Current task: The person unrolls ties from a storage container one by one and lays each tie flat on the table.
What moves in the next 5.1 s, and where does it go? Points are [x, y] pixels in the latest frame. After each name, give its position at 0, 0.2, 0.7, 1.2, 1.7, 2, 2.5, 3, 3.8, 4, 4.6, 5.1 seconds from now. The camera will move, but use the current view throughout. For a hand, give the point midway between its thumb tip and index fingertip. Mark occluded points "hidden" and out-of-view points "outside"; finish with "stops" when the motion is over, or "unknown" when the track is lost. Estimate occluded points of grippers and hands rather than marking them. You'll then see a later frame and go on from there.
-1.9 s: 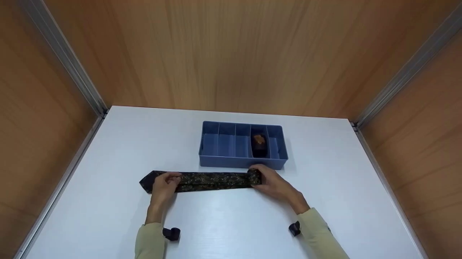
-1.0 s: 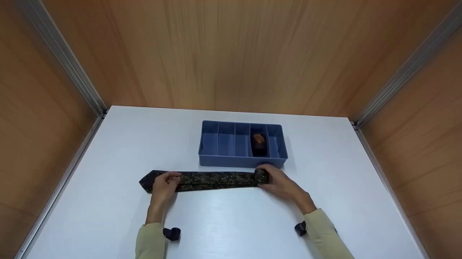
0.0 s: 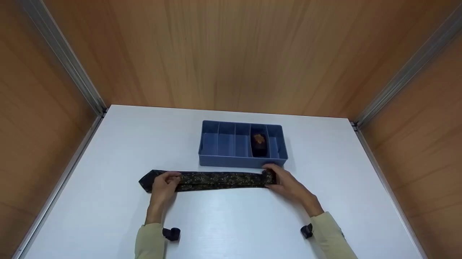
dark green floral tie: [215, 181] [216, 180] [218, 180] [219, 180] [220, 181] [221, 180] [222, 180] [224, 180] [225, 180] [225, 180] [228, 180] [230, 180]
right hand: [260, 177] [261, 178] [267, 181] [271, 181] [275, 181] [279, 181] [282, 181] [285, 182] [290, 182] [291, 183] [296, 183] [300, 184]

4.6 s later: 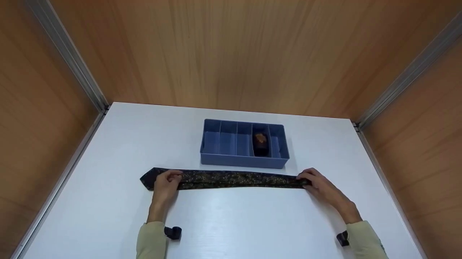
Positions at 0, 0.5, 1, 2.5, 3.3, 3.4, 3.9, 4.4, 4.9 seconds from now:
dark green floral tie: [229, 179] [231, 179] [232, 179] [236, 179] [240, 179] [240, 179] [241, 179] stops
right hand: [297, 183] [301, 184] [306, 184] [316, 185] [323, 186] [324, 187] [325, 186] [329, 186] [331, 186]

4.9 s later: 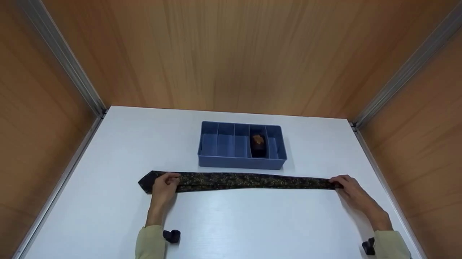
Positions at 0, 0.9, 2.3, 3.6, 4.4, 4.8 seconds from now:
dark green floral tie: [242, 181] [244, 181] [246, 181] [250, 181] stops
right hand: [329, 186] [334, 184] [344, 181] [356, 184] stops

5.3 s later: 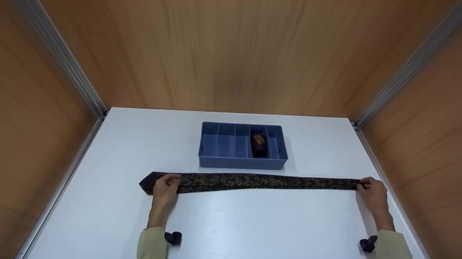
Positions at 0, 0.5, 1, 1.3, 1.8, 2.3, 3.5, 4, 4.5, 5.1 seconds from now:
right hand: [356, 184] [359, 183] [358, 178] [355, 174] [350, 170] [347, 165] [327, 154] [322, 151] [316, 147] [307, 143]

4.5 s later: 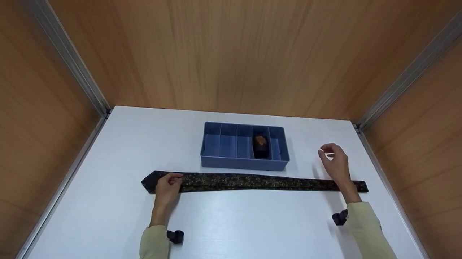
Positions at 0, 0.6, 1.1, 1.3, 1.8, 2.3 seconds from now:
right hand: [317, 149] [309, 145] [301, 143] [298, 143] [291, 142] [284, 141]

